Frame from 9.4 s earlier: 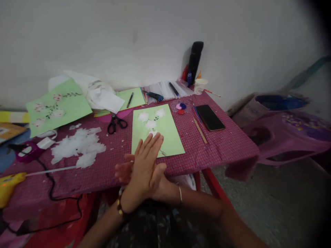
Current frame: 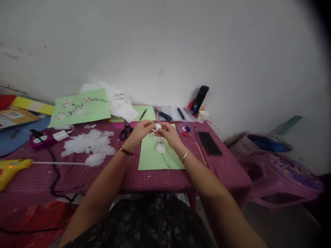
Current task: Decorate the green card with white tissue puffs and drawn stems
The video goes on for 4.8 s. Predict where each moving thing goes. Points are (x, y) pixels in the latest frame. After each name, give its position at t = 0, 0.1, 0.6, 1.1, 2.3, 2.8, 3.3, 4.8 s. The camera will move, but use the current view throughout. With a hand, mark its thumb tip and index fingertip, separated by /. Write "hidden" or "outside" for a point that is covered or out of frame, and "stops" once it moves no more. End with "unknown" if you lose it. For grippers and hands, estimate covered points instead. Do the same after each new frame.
white tissue sheet: (157, 127) (157, 128) (158, 130) (154, 132) (153, 133) (158, 133) (158, 131) (150, 140)
left hand: (156, 125)/(157, 126) (159, 131)/(157, 128) (156, 128)/(153, 127) (155, 127)/(153, 126) (152, 125)/(150, 126) (156, 135)/(155, 132) (154, 131)/(152, 128) (150, 125)/(147, 127)
right hand: (157, 129)/(157, 126) (157, 130)/(159, 129) (160, 132)/(161, 130) (158, 129)/(158, 130) (158, 129)/(158, 131) (163, 127)/(164, 131) (168, 123)/(169, 127) (155, 135)/(156, 131)

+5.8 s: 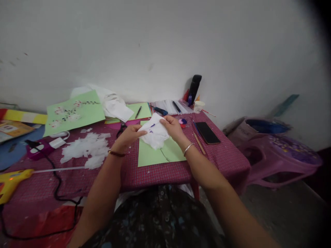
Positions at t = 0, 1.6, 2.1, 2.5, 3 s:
white tissue sheet: (154, 132) (149, 134) (151, 138) (150, 132) (154, 141)
left hand: (148, 133)/(146, 133) (140, 120)/(141, 124) (147, 126)/(146, 129) (140, 125)/(139, 125) (151, 131)/(153, 125)
right hand: (160, 120)/(162, 124) (162, 117)/(164, 127) (154, 131)/(157, 132) (163, 120)/(163, 121) (149, 129)/(154, 132)

